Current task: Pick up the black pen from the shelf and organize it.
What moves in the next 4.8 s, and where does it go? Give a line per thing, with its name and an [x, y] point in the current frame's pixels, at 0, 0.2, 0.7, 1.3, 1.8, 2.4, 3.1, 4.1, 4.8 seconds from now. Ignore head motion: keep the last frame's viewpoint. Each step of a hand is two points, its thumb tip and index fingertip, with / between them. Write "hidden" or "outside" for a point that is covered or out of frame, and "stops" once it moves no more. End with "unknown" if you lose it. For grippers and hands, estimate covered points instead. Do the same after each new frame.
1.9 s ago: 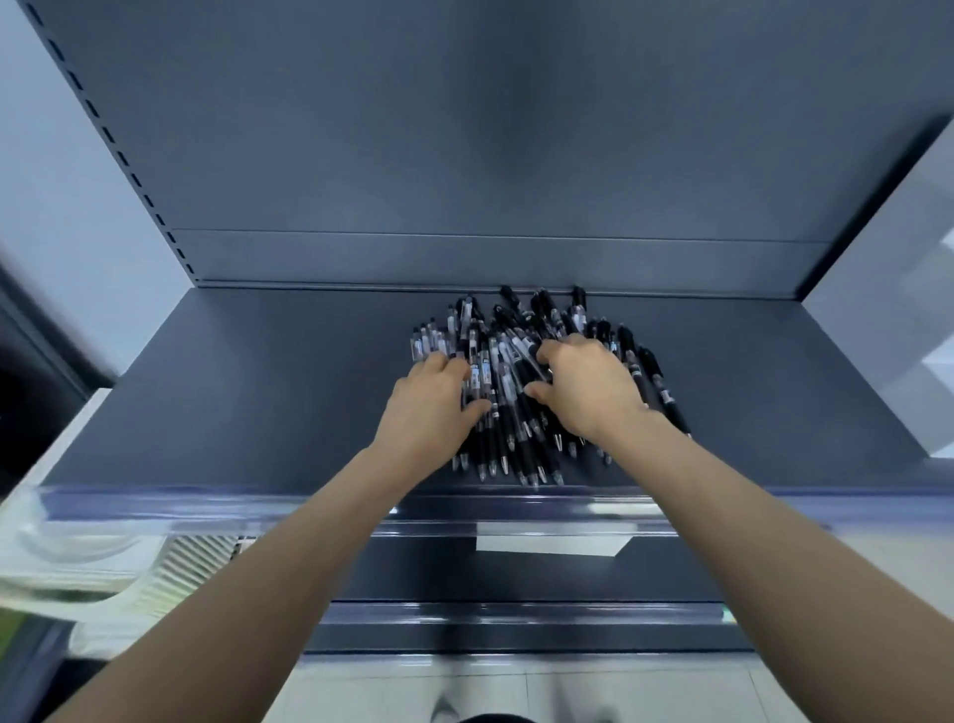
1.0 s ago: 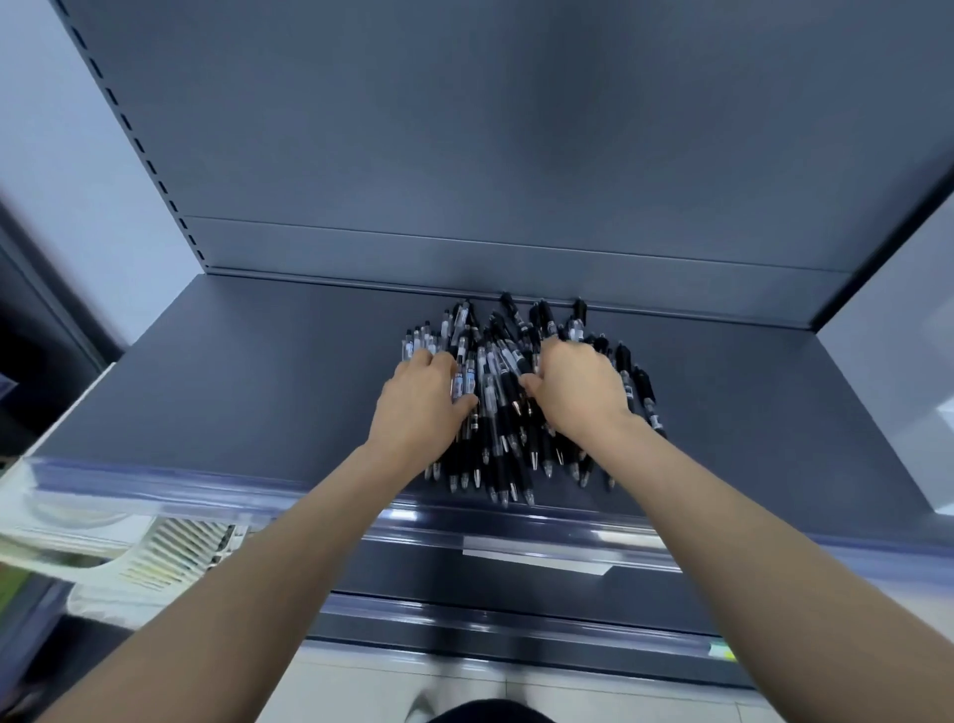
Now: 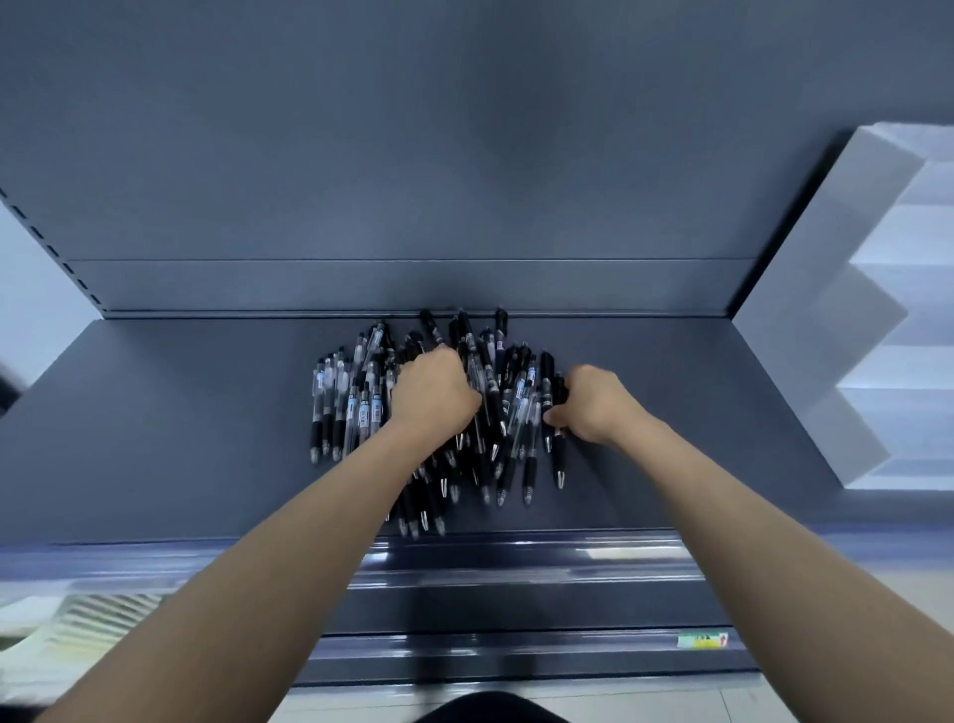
black pen: [559, 435] [561, 432] [566, 432] [411, 347] [234, 420] [188, 423] stops
black pen: hidden hidden [463, 388] [415, 366] [257, 426] [250, 412] stops
pair of clear pens with black grips: hidden hidden hidden hidden hidden hidden [388, 437] [426, 395] [600, 393]
pair of clear pens with black grips: hidden hidden hidden hidden hidden hidden [419, 441] [459, 396] [677, 418]
left hand: [463, 392]/[452, 388] [461, 390]/[448, 391] [479, 375]/[468, 380] [428, 368]/[428, 375] [266, 424]/[226, 427] [344, 411]/[320, 408] [371, 426]/[356, 421] [408, 376]/[404, 376] [619, 377]/[610, 381]
right hand: [551, 416]/[576, 414] [557, 419]/[572, 419] [561, 412]/[572, 413] [417, 361]/[416, 369] [389, 369]/[404, 380] [359, 437]/[396, 415] [378, 432]/[393, 437] [419, 384]/[433, 382] [658, 392]/[687, 408]

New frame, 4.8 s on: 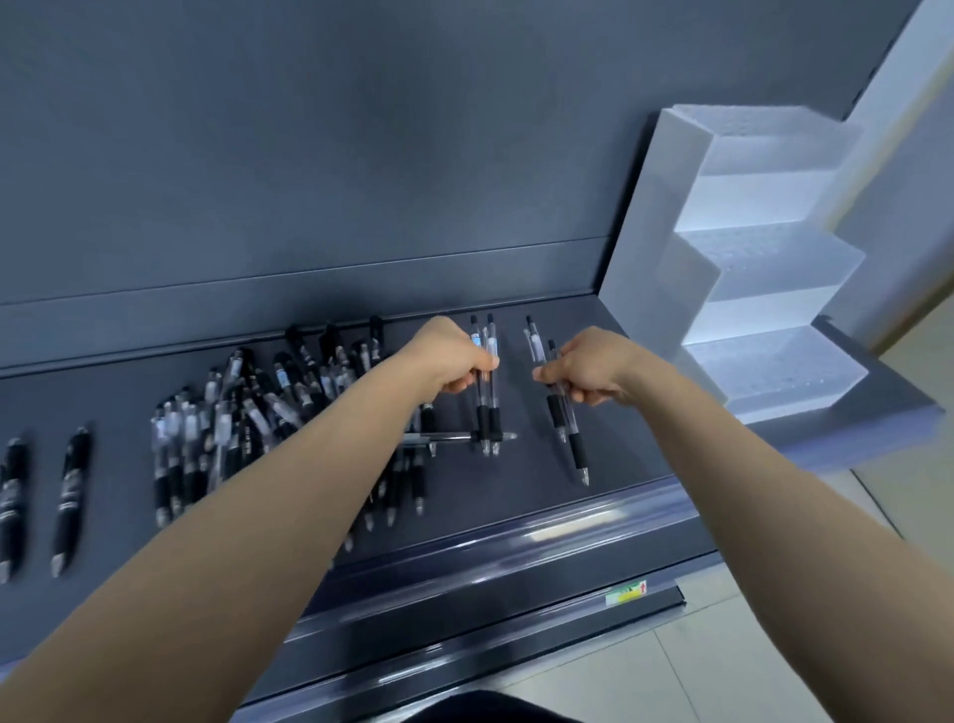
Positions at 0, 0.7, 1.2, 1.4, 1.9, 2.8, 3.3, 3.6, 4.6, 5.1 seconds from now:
pair of clear pens with black grips: [486, 385] [512, 405] [525, 401] stops
pair of clear pens with black grips: [556, 397] [600, 401] [564, 404] stops
clear pen with black grip: [452, 438] [452, 438] [452, 438] [452, 438] [472, 450] [457, 434] [435, 420] stops
bunch of clear pens with black grips: hidden hidden hidden hidden hidden hidden hidden hidden [201, 446] [190, 425]
bunch of clear pens with black grips: hidden hidden hidden hidden hidden hidden hidden hidden [225, 436] [222, 415]
left hand: [494, 367]/[486, 372] [531, 385]/[520, 379] [528, 387]/[524, 385] [504, 384]/[511, 377] [404, 382]/[411, 377] [302, 420]/[303, 369] [264, 433]/[217, 401] [261, 444]/[215, 429] [208, 424]/[181, 443] [199, 396]/[150, 412]
right hand: [532, 376]/[557, 387] [567, 392]/[596, 387] [588, 370]/[572, 361] [580, 357]/[565, 363] [486, 455]/[483, 446] [380, 387]/[401, 385] [279, 422]/[321, 419] [283, 438]/[310, 404] [250, 445]/[266, 432] [238, 398]/[260, 403]

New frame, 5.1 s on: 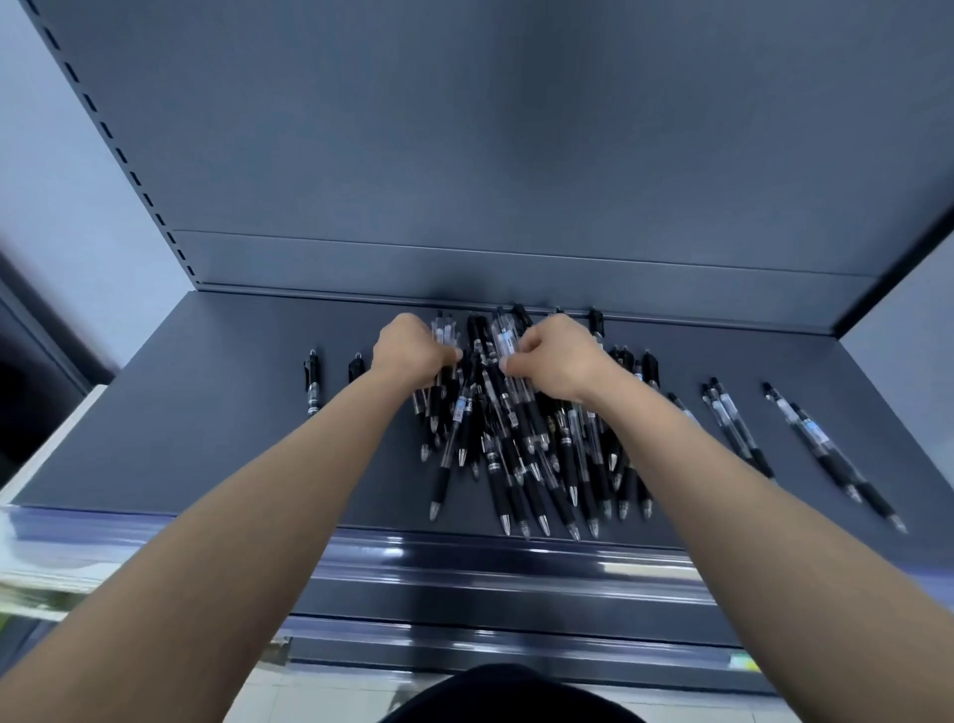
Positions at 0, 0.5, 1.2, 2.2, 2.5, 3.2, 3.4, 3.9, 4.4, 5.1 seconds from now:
bunch of clear pens with black grips: [441, 373] [443, 366] [665, 365] [733, 442] [750, 448] [765, 440] stops
bunch of clear pens with black grips: [514, 376] [534, 348] [756, 373] [846, 458] [857, 467] [848, 466] stops
left hand: [456, 350]/[428, 355] [466, 345]/[442, 345] [710, 351]/[689, 352] [782, 437]/[746, 426] [781, 449]/[770, 444] [778, 423]/[756, 399] [704, 377]/[699, 345] [560, 397]/[533, 342] [560, 415]/[528, 357] [540, 406]/[540, 375]
right hand: [504, 362]/[534, 372] [516, 334]/[536, 346] [724, 353]/[759, 367] [820, 442]/[840, 449] [841, 458]/[879, 467] [815, 403]/[815, 399] [724, 376]/[723, 362] [575, 410]/[617, 405] [561, 413]/[589, 396] [570, 402]/[589, 399]

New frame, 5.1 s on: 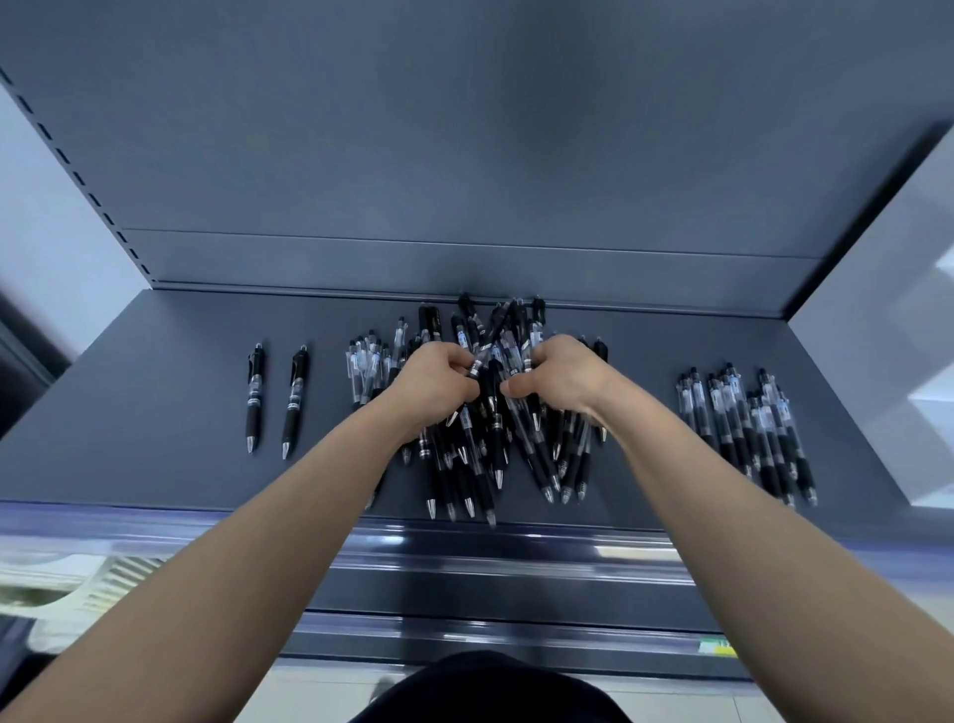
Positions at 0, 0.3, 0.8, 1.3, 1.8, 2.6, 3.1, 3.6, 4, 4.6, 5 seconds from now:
black pen: [480, 373] [479, 335] [459, 333] [449, 329] [370, 330] [291, 430] [304, 441] [289, 412] stops
black pen: [534, 365] [536, 328] [519, 333] [498, 325] [393, 343] [298, 371] [295, 381] [327, 381] stops
clear pen with black grip: hidden hidden hidden hidden hidden [392, 440] [392, 440] [392, 440] [393, 428] [458, 367] [649, 375]
clear pen with black grip: hidden hidden hidden hidden hidden hidden hidden hidden [460, 436] [500, 372] [698, 377]
left hand: [473, 392]/[476, 362] [487, 380]/[483, 362] [485, 360]/[483, 358] [474, 350]/[474, 348] [405, 343]/[401, 347] [303, 405]/[270, 397] [321, 392]/[278, 387] [408, 424]/[380, 428] [405, 417]/[385, 423] [464, 359]/[457, 367] [665, 371]/[653, 370]
right hand: [500, 387]/[520, 384] [507, 359]/[514, 358] [497, 361]/[501, 355] [470, 367]/[496, 358] [426, 388]/[449, 385] [417, 362]/[423, 372] [451, 360]/[458, 355] [444, 425]/[473, 404] [443, 431]/[470, 412] [490, 342]/[504, 351] [682, 343]/[699, 353]

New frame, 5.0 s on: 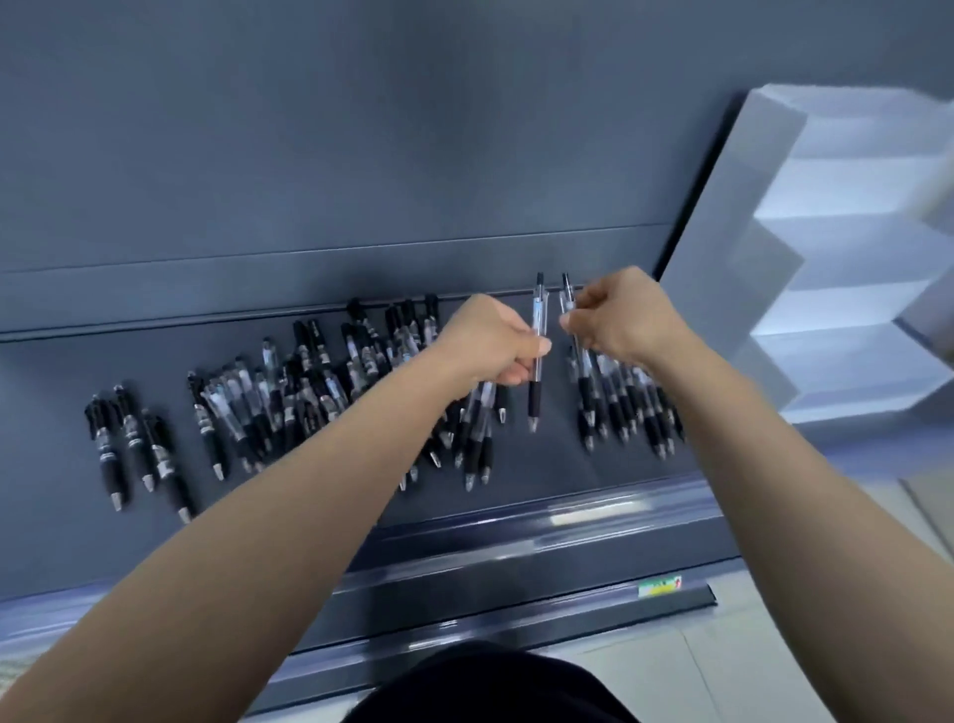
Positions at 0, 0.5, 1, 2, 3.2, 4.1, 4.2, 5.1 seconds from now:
clear pen with black grip: [537, 352] [585, 402] [564, 405] [564, 405] [564, 405] [564, 405] [564, 405] hidden
clear pen with black grip: [577, 346] [655, 397] hidden hidden hidden hidden hidden hidden
bunch of clear pens with black grips: hidden hidden hidden [472, 411] [447, 357] [563, 360] [593, 379] [624, 394]
left hand: [547, 345]/[537, 346] [609, 391]/[581, 390] [538, 377]/[530, 381] [465, 390]/[451, 382] [466, 365]/[463, 362] [477, 375]/[469, 371] [471, 375]/[463, 374] [361, 396]/[289, 373]
right hand: [559, 316]/[574, 324] [634, 379]/[658, 380] [557, 348]/[563, 354] [471, 385]/[471, 378] [432, 337]/[436, 333] [542, 340]/[556, 340] [575, 360]/[589, 357] [406, 383]/[444, 382]

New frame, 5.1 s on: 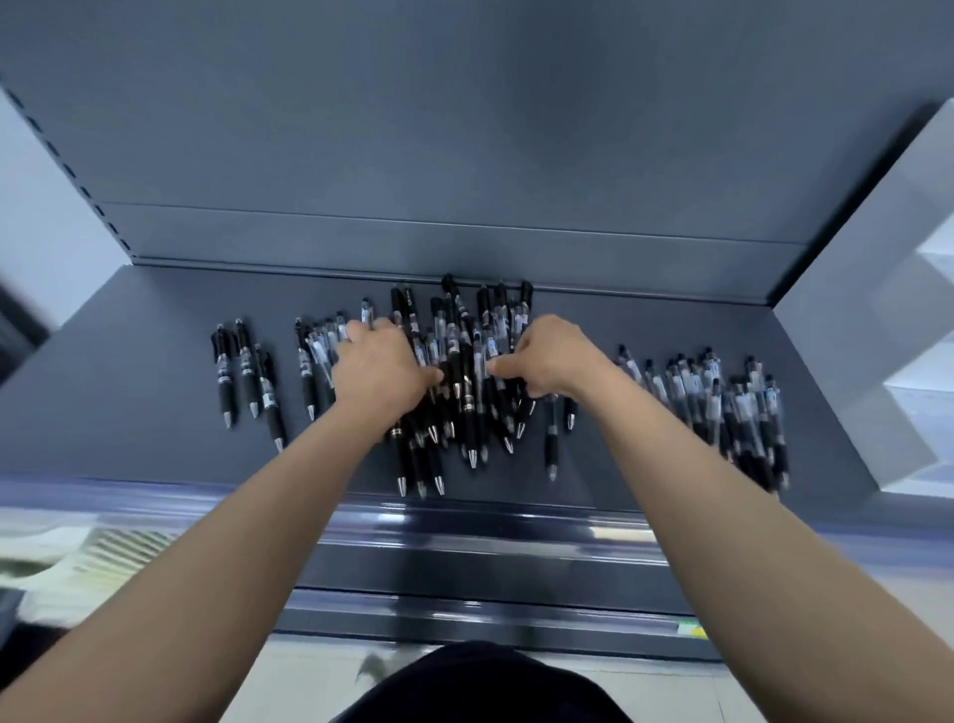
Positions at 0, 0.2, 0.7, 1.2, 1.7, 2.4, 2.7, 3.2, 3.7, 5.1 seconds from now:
bunch of black pens: hidden hidden [408, 383] [402, 360] [402, 326] [405, 315] [408, 321] [420, 313] [436, 310] [631, 370]
bunch of clear pens with black grips: hidden hidden [473, 372] [469, 347] [463, 323] [457, 331] [463, 336] [483, 333] [499, 340] [725, 413]
left hand: [441, 369]/[379, 335] [435, 382]/[378, 355] [418, 375]/[398, 376] [420, 343]/[394, 351] [410, 299]/[413, 309] [434, 315]/[431, 315] [456, 327]/[450, 319] [471, 317]/[461, 319] [495, 308]/[472, 312] [684, 371]/[659, 360]
right hand: [486, 365]/[524, 371] [459, 377]/[502, 368] [450, 376]/[476, 361] [448, 354]/[472, 334] [436, 334]/[447, 327] [433, 352]/[429, 343] [440, 352]/[429, 337] [459, 337]/[448, 335] [477, 344]/[473, 345] [711, 406]/[740, 419]

